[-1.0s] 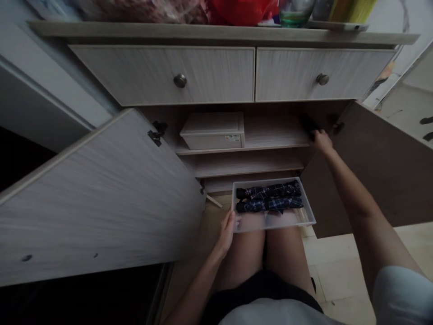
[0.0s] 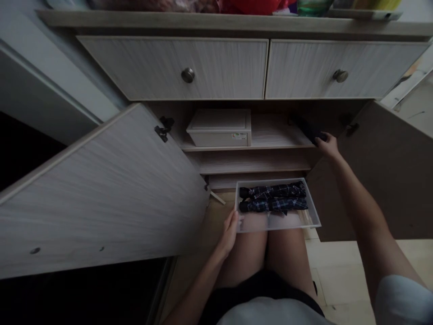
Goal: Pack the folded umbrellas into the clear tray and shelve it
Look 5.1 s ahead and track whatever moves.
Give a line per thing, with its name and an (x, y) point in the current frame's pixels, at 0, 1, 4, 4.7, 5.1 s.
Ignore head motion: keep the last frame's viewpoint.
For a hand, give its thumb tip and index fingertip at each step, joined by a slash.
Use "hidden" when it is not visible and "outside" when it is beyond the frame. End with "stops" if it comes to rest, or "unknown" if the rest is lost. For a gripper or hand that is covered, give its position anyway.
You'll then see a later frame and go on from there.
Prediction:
clear plastic tray: (276, 206) (275, 206) (278, 205) (287, 202) (311, 185)
white box casing: (221, 127) (221, 127) (222, 132) (210, 158) (215, 169)
navy folded umbrella: (309, 130) (276, 225) (293, 234) (293, 234) (325, 215)
blue plaid folded umbrella: (273, 206) (273, 206) (273, 206) (273, 206) (317, 191)
black plaid folded umbrella: (272, 191) (272, 191) (272, 191) (272, 191) (317, 179)
left hand: (238, 210)/(241, 208) (239, 210)/(243, 205) (195, 132)/(205, 140) (174, 171)/(182, 167) (176, 182)/(184, 177)
right hand: (315, 137)/(317, 132) (303, 218)/(289, 209) (311, 197)/(300, 200) (318, 202)/(314, 205) (346, 194)/(340, 196)

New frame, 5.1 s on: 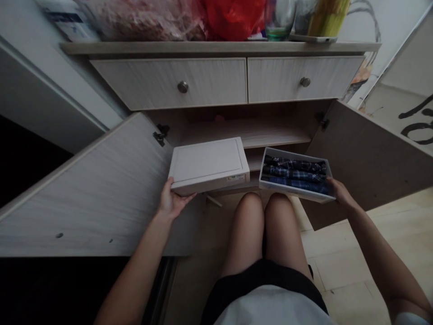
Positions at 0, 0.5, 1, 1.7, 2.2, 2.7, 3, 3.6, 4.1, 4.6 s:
clear plastic tray: (296, 175) (292, 169) (286, 169) (289, 168) hidden hidden hidden hidden hidden hidden
white box casing: (209, 165) (219, 170) (222, 171) (248, 169) (253, 167) (251, 160) (247, 135) (244, 132) (243, 128) (243, 124)
navy folded umbrella: (296, 184) (291, 177) (286, 178) hidden hidden hidden hidden hidden hidden hidden
blue plaid folded umbrella: (295, 173) (290, 167) (285, 169) (288, 166) hidden hidden hidden hidden hidden hidden
black plaid folded umbrella: (295, 164) (291, 158) (284, 159) (286, 156) hidden hidden hidden hidden hidden hidden
left hand: (175, 179)/(182, 175) (184, 182)/(192, 180) (188, 181)/(195, 178) (213, 176)/(220, 174) (219, 175)/(226, 173) (230, 173)/(227, 170) (230, 148)/(225, 148) (229, 144)/(225, 149) (246, 154)/(240, 143) (246, 145)/(238, 132)
right hand: (324, 178)/(320, 181) (320, 168)/(315, 170) (311, 164)/(308, 169) (289, 160)/(285, 166) unknown

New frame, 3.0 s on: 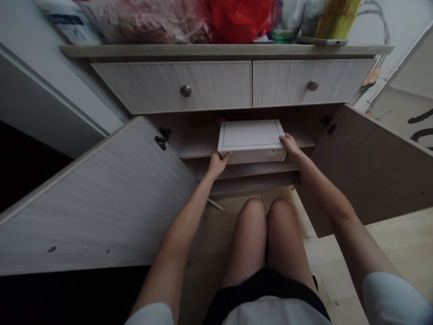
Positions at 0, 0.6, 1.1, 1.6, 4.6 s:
white box casing: (252, 141) (248, 137) (248, 134) stops
light wood cabinet door: (116, 204) (116, 204) (116, 204) (116, 204) (133, 202)
left hand: (233, 153)/(228, 152) (232, 147)/(228, 153) (250, 159)/(244, 147) (249, 149)/(242, 136) (88, 253)/(101, 235)
right hand: (277, 135)/(275, 136) (272, 131)/(269, 133) (258, 157)/(258, 142) (260, 147)/(260, 132) (406, 197)/(395, 201)

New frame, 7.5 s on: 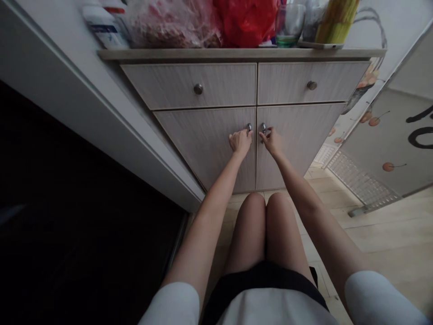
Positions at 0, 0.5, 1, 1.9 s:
left hand: (251, 131)/(249, 133) (239, 171)/(238, 153) (230, 141)/(241, 129) (251, 136)/(253, 138)
right hand: (261, 132)/(267, 130) (275, 178)/(267, 155) (274, 141)/(276, 127) (262, 133)/(260, 131)

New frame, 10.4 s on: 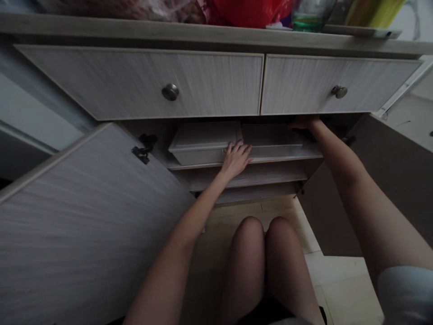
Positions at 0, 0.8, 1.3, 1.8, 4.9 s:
light wood cabinet door: (91, 230) (91, 230) (91, 230) (91, 230) (200, 163)
light wood cabinet door: (375, 188) (375, 188) (375, 188) (375, 188) (311, 168)
left hand: (252, 158)/(253, 148) (251, 158)/(253, 147) (258, 148)/(262, 144) (258, 147)/(262, 148) (254, 160)/(253, 162)

